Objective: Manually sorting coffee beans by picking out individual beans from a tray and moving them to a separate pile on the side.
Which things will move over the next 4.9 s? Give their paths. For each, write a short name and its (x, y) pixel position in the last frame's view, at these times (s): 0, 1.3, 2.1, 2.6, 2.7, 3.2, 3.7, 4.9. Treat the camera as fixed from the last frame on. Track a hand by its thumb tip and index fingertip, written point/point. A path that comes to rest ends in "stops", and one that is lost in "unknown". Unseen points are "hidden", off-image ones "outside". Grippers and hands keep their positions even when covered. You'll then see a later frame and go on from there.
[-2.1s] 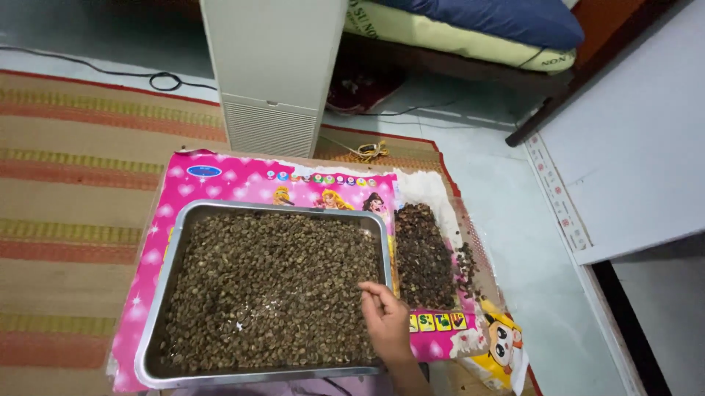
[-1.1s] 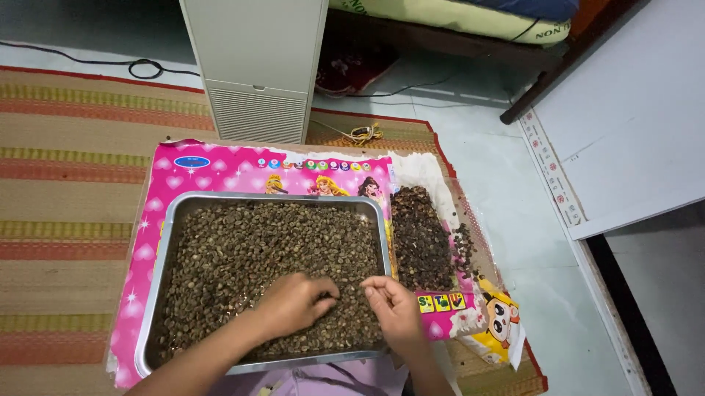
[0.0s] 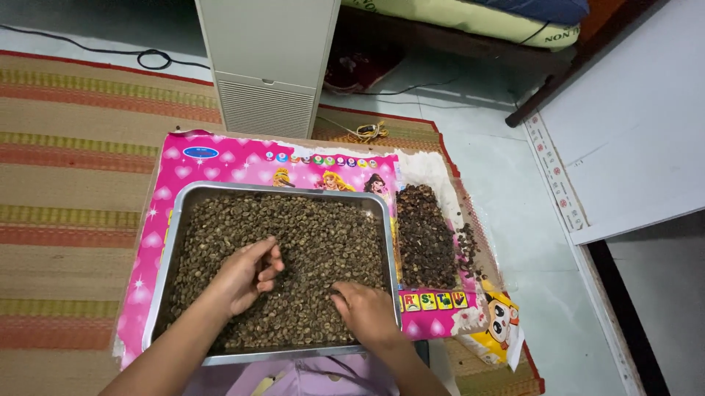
left hand: (270, 239)/(275, 254) (267, 245)/(274, 257) (260, 240)/(269, 253) (352, 307)/(342, 320) (358, 314)/(351, 324) (310, 321)/(310, 321) (223, 288)/(221, 274) (155, 280)/(176, 265)
right hand: (336, 298)/(337, 285) (333, 303)/(334, 293) (357, 288)/(353, 284) (323, 294)/(314, 296) (332, 293)/(319, 292) (459, 248)/(450, 242) (399, 264)/(395, 254) (302, 287)/(290, 283)

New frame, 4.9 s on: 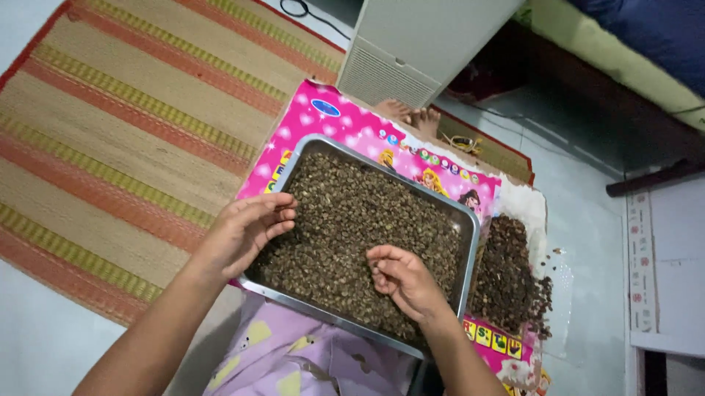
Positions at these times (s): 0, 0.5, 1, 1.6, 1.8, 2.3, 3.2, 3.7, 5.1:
left hand: (270, 204)/(287, 198) (291, 230)/(306, 220) (309, 228)/(320, 238) (325, 257)/(319, 251) (324, 255)/(318, 251) (314, 219)/(316, 228) (350, 187)/(353, 194) (366, 214)/(364, 205) (350, 195)/(352, 195)
right hand: (380, 264)/(370, 256) (411, 258)/(399, 258) (355, 258)/(358, 262) (373, 249)/(369, 243) (381, 242)/(375, 235) (386, 223)/(382, 220) (407, 204)/(398, 211) (393, 198)/(386, 180) (417, 255)/(403, 245)

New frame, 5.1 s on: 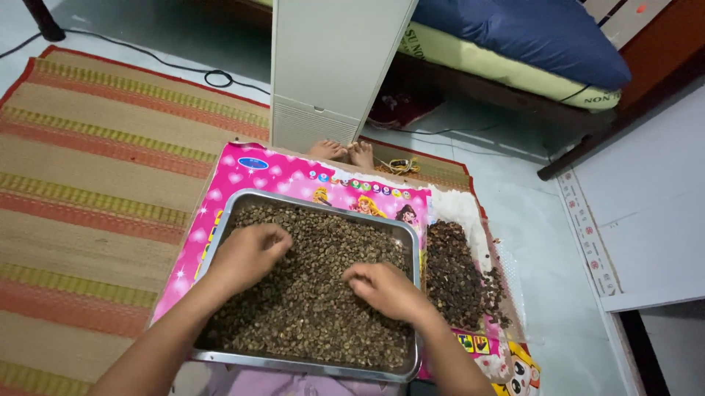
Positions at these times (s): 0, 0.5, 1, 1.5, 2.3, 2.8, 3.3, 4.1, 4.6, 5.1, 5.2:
left hand: (282, 248)/(286, 246) (286, 242)/(287, 240) (306, 274)/(311, 270) (307, 271)/(309, 267) (311, 279)/(314, 274) (316, 271)/(313, 267) (290, 223)/(288, 242) (311, 257)/(304, 264) (307, 272)/(303, 272) (302, 269)/(302, 266) (305, 274)/(304, 274)
right hand: (358, 286)/(345, 281) (347, 265)/(341, 262) (341, 279)/(332, 271) (331, 276)/(335, 276) (333, 286)/(332, 278) (358, 257)/(355, 261) (367, 245)/(343, 245) (333, 271)/(327, 262) (329, 281)/(329, 276) (329, 281)/(325, 274) (328, 279)/(323, 273)

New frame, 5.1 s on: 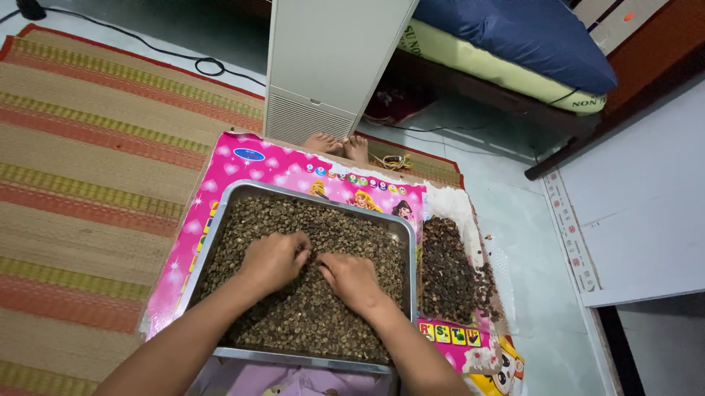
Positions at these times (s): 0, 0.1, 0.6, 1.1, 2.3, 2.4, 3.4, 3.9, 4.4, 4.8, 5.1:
left hand: (299, 255)/(299, 252) (303, 260)/(301, 259) (306, 281)/(302, 277) (294, 222)/(293, 244) (320, 264)/(321, 269) (320, 262)/(321, 267) (323, 276)/(324, 278) (320, 285)/(319, 284) (307, 321)/(311, 317) (308, 315)/(305, 310) (264, 292)/(269, 293)
right hand: (326, 268)/(321, 261) (324, 265)/(320, 260) (354, 245)/(343, 250) (331, 270)/(328, 263) (338, 313)/(334, 300) (333, 313)/(329, 303) (341, 299)/(334, 302) (328, 308)/(324, 301) (376, 309)/(367, 291) (374, 311)/(364, 311) (336, 317)/(328, 305)

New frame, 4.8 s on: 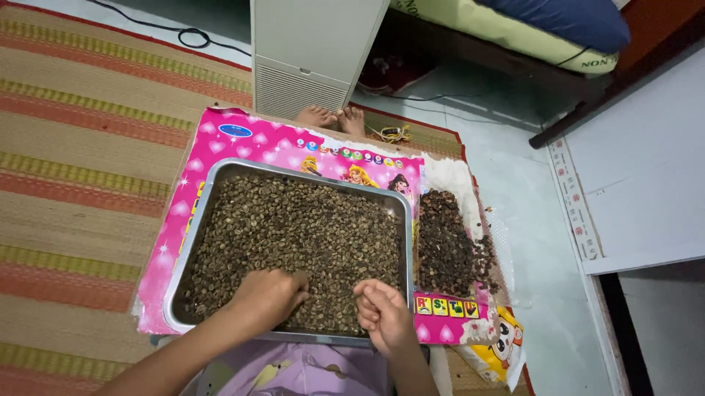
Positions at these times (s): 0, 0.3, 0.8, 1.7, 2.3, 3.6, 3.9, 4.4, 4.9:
left hand: (301, 295)/(299, 290) (254, 274)/(259, 275) (286, 283)/(290, 292) (245, 264)/(248, 276) (278, 285)/(281, 273) (243, 268)/(262, 270) (264, 286)/(268, 278) (271, 288)/(270, 275) (272, 284)/(268, 275)
right hand: (368, 290)/(358, 291) (329, 297)/(321, 286) (315, 292)/(315, 284) (323, 292)/(322, 281) (325, 290)/(320, 284) (311, 285)/(306, 285) (330, 281)/(321, 277) (293, 287)/(287, 271) (290, 285)/(291, 274)

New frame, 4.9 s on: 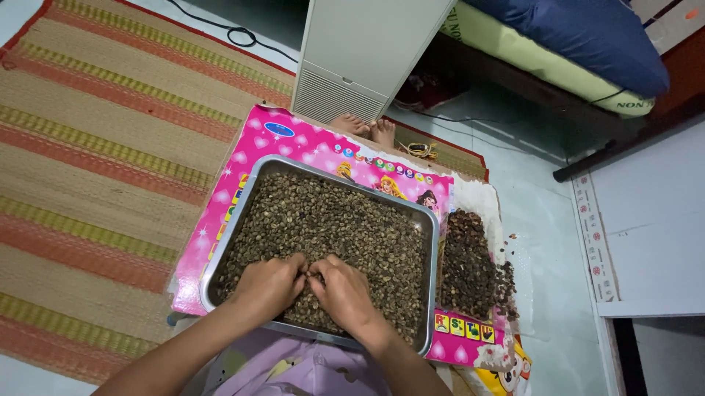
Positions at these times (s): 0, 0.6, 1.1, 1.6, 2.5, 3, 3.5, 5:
left hand: (298, 279)/(294, 270) (302, 257)/(309, 256) (373, 303)/(391, 284) (247, 276)/(248, 252) (284, 312)/(278, 250) (288, 284)/(285, 242) (248, 310)/(242, 288) (328, 303)/(342, 268)
right hand: (316, 282)/(317, 272) (345, 268)/(322, 261) (367, 268)/(343, 258) (484, 284)/(487, 269) (386, 325)/(394, 287) (398, 298)/(400, 261) (406, 341)/(393, 316) (333, 314)/(338, 289)

